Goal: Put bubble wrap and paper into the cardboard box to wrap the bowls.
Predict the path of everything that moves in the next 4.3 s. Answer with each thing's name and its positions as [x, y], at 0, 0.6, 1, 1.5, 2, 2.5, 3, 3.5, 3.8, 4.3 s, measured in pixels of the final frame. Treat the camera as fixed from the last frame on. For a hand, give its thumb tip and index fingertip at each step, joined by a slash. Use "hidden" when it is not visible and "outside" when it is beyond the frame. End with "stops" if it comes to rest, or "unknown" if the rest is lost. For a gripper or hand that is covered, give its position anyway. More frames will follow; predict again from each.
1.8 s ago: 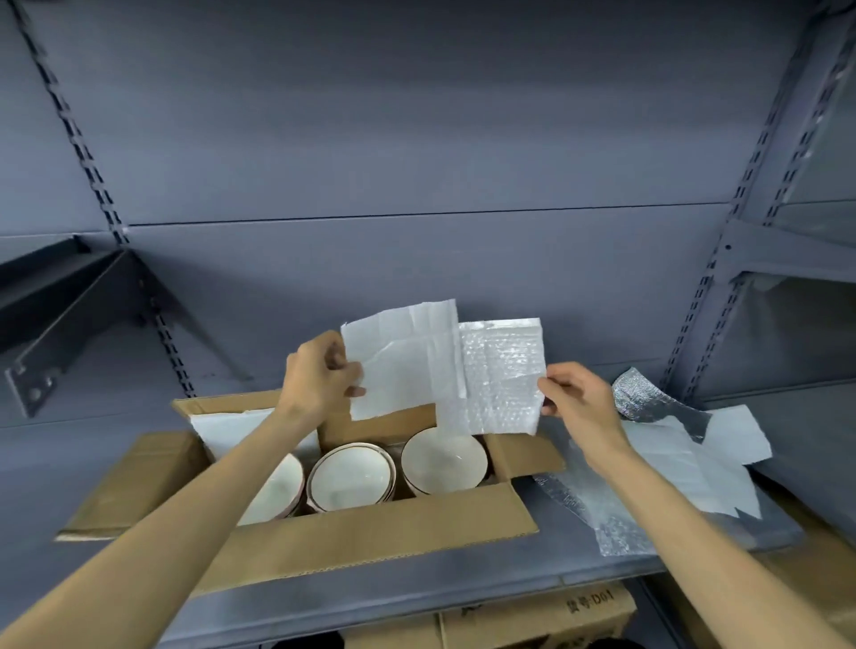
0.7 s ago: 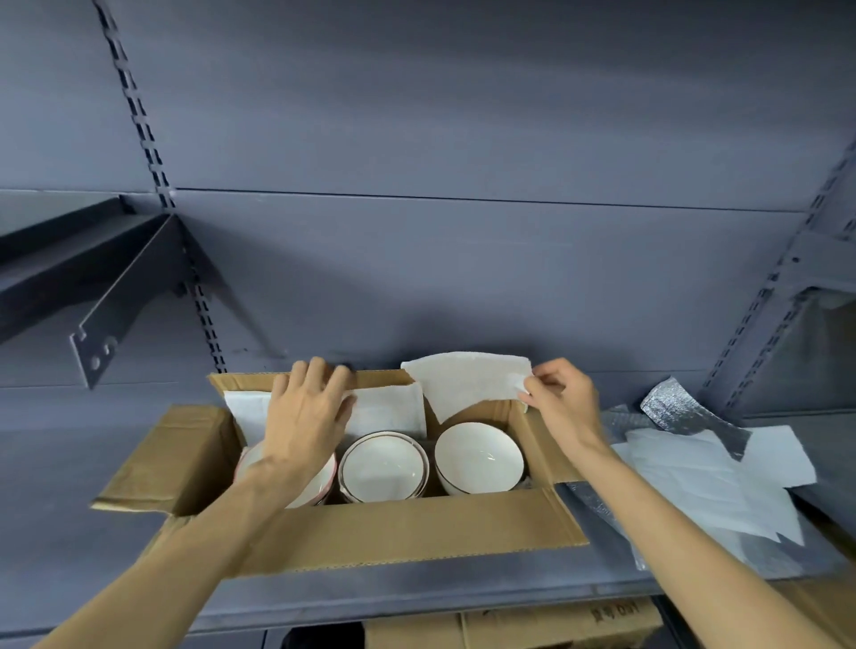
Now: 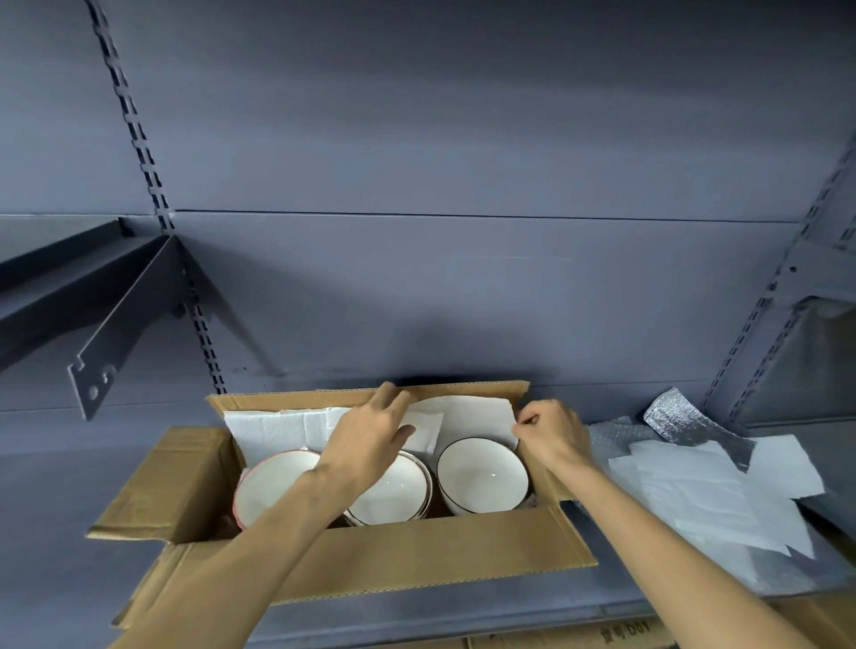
white padded wrapping sheet: [396, 431] [388, 425] [396, 429] [365, 430] stops
crinkled white wrapping sheet: [691, 488] [691, 488] [691, 488] [687, 483] [678, 463] [601, 357] [387, 386] [259, 481] [265, 477] [249, 500]
left hand: [408, 425]/[411, 397] [369, 417]/[373, 411] [389, 427]/[393, 413] [523, 414]/[521, 406] [564, 419]/[573, 409] [546, 372]/[530, 365] [330, 416]/[314, 414] [189, 506]/[191, 442] [202, 515]/[221, 453] [192, 534]/[174, 525]
right hand: [522, 430]/[514, 430] [519, 407]/[517, 415] [529, 428]/[525, 424] [694, 520]/[744, 517] [732, 478]/[758, 457] [645, 400]/[643, 395] [439, 398]/[455, 416] [316, 490]/[305, 475] [323, 497]/[311, 475] [288, 516]/[284, 502]

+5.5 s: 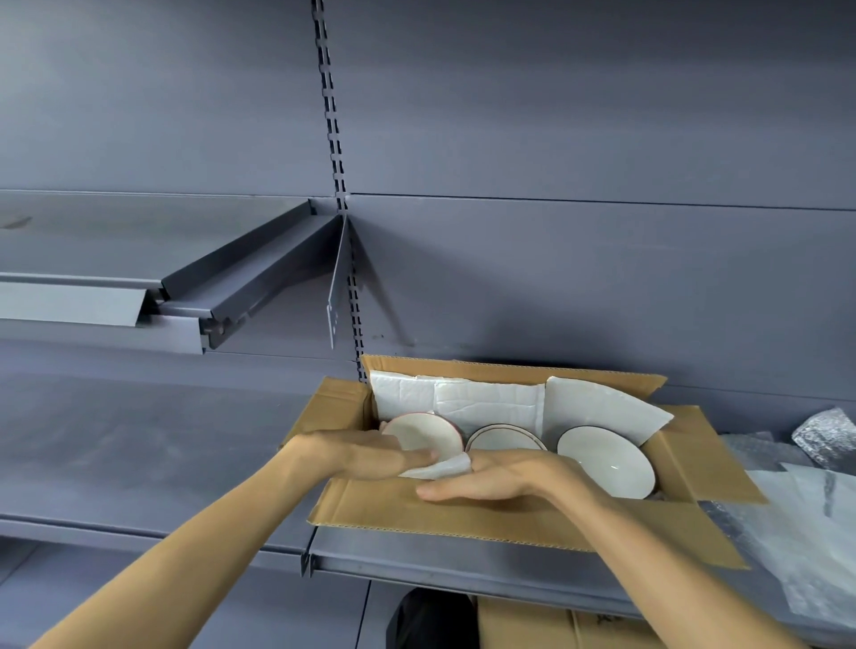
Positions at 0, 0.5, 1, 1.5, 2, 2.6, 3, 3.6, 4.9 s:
crinkled white wrapping sheet: [436, 467] [420, 460] [405, 454] [399, 453] [405, 446] stops
thin white wrapping sheet: hidden hidden hidden hidden outside outside outside [806, 491] [521, 399]

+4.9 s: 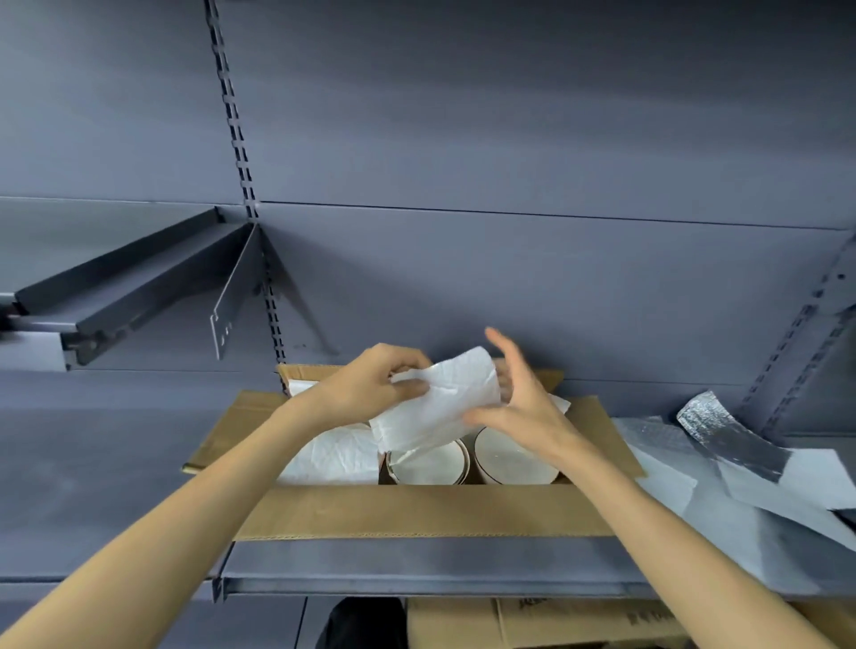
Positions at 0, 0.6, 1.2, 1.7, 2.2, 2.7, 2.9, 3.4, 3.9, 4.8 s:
thin white wrapping sheet: [436, 400] [437, 424] [434, 427] [434, 458] [426, 452] [404, 456] stops
foil-backed foam piece: [782, 499] [782, 499] [782, 499] [782, 499] [782, 499] [782, 499] [782, 499] [774, 456] [777, 448] [515, 405]
left hand: [428, 385]/[431, 390] [425, 399]/[431, 377] [423, 393]/[426, 374] [414, 459]/[413, 446] [402, 435]/[423, 411] [526, 412]/[533, 414] [653, 432]/[665, 419] [718, 459]/[728, 443] [693, 422]/[707, 408] [501, 389]/[509, 388]
right hand: [463, 420]/[476, 342] [456, 427]/[447, 423] [458, 435]/[449, 429] [459, 455]/[483, 464] [467, 446]/[459, 424] [599, 414]/[586, 403] [707, 453]/[699, 434] [790, 488]/[812, 477] [799, 468]/[801, 462] [545, 396]/[571, 343]

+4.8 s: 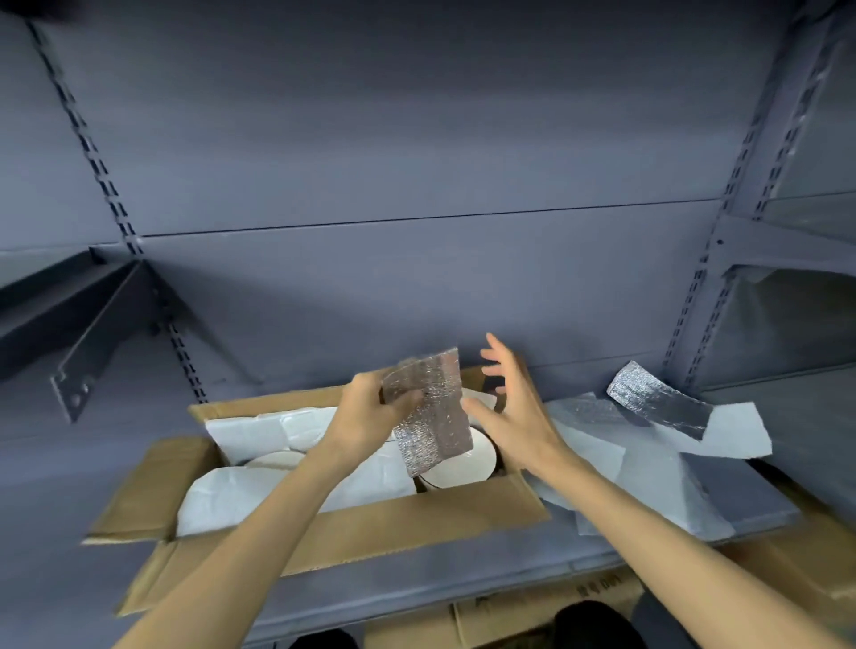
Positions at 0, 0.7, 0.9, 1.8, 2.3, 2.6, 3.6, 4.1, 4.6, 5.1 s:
foil-backed foam piece: [428, 411] [451, 447] [444, 455] [424, 442] stops
curved silver foil foam piece: [658, 400] [658, 400] [658, 400] [655, 390] [652, 392] [646, 402] [469, 436] [454, 438] [458, 444] [447, 447]
left hand: [418, 395]/[424, 393] [436, 450]/[430, 450] [436, 477]/[431, 464] [515, 391]/[502, 387] [643, 385]/[650, 365] [618, 379]/[625, 360] [449, 451]/[440, 456] [445, 465]/[429, 458] [439, 464]/[441, 415] [435, 471]/[442, 441]
right hand: [462, 396]/[481, 339] [478, 439]/[490, 452] [472, 460]/[501, 469] [658, 408]/[661, 398] [664, 404]/[697, 375] [660, 398]/[664, 397] [479, 442]/[476, 436] [478, 436]/[495, 466] [484, 453]/[473, 424] [468, 470]/[452, 458]

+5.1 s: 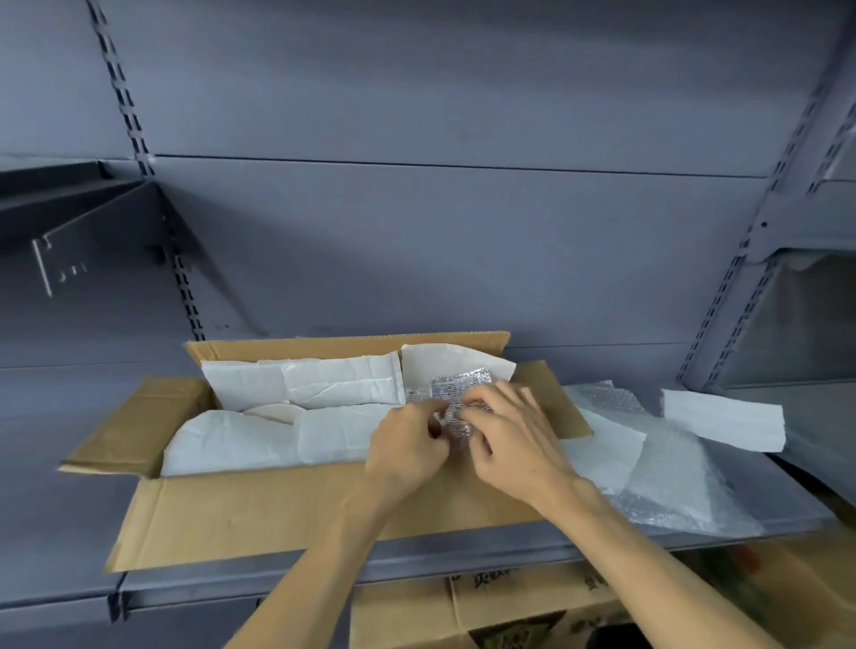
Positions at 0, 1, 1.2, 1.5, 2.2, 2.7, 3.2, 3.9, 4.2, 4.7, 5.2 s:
white padded wrapping sheet: [344, 380] [344, 380] [343, 388] [362, 400] [345, 414] [334, 416] [346, 411] stops
white bubble-lined sheet: [452, 363] [430, 382] [431, 388] [435, 394] [432, 403] [427, 404] [439, 410] [442, 413] stops
curved silver foil foam piece: [461, 400] [445, 406] [455, 420] [429, 434] [429, 434] [429, 434] hidden hidden hidden hidden hidden
white padded liner sheet: [245, 383] [245, 383] [245, 383] [245, 383] [245, 383] [245, 383] [245, 383] [268, 385] [264, 419] [272, 411] [273, 416]
left hand: [444, 433]/[453, 404] [444, 430]/[447, 435] [436, 424]/[447, 407] [372, 417]/[369, 397] [406, 432]/[392, 421] [401, 421]/[397, 436] [341, 400]/[338, 392] [276, 407]/[266, 377] [306, 412]/[282, 439] [291, 433]/[292, 413] [289, 430]/[298, 429]
right hand: [480, 433]/[462, 422] [467, 396]/[449, 377] [463, 397]/[454, 398] [470, 395]/[460, 405] [446, 409]/[438, 386] [421, 417]/[423, 407] [389, 433]/[382, 431] [385, 440]/[384, 426] [384, 439]/[385, 422] [382, 428]/[404, 419] [386, 421]/[403, 413]

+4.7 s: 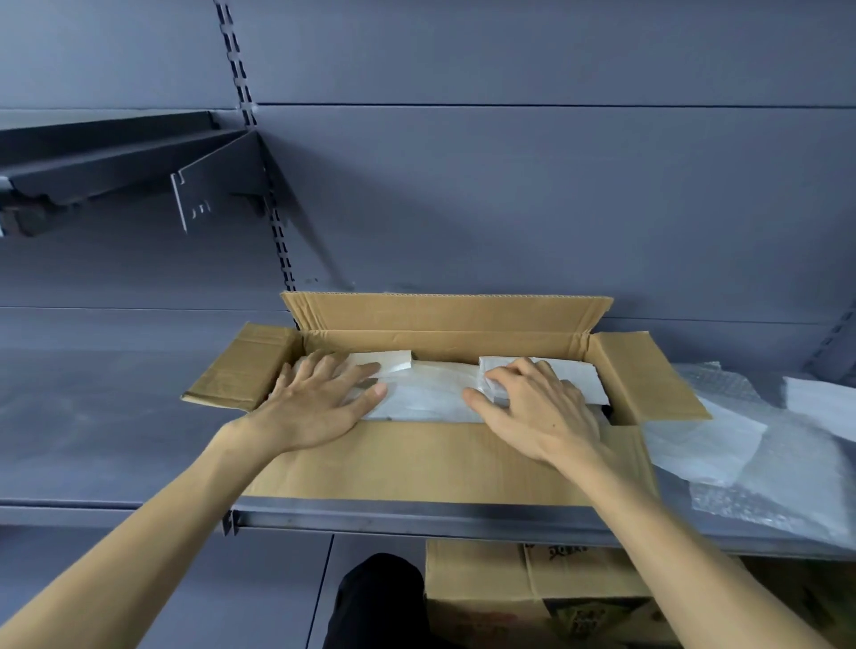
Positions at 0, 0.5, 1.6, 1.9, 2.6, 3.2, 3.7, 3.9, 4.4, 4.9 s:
glossy white wrapping sheet: [706, 442] [706, 442] [702, 430] [761, 323] [542, 350] [553, 381] [568, 385] [580, 376] stops
small white rectangular foam piece: [821, 405] [821, 405] [821, 405] [821, 405] [821, 405] [821, 405] [821, 405] outside outside [850, 323]
white padded liner sheet: [358, 364] [358, 369] [346, 348] stops
left hand: [382, 386]/[378, 368] [379, 383]/[383, 384] [593, 391]/[576, 402] [598, 393]/[574, 406] [485, 311]/[489, 311] [551, 404]/[563, 376] [583, 387]/[574, 366] [618, 353]/[609, 347] outside [803, 331]/[774, 327]
right hand: [470, 389]/[488, 383] [475, 383]/[488, 377] [741, 410]/[753, 420] [817, 302]/[825, 310] [586, 318]/[595, 324] [662, 342]/[656, 327] [850, 446]/outside outside outside outside

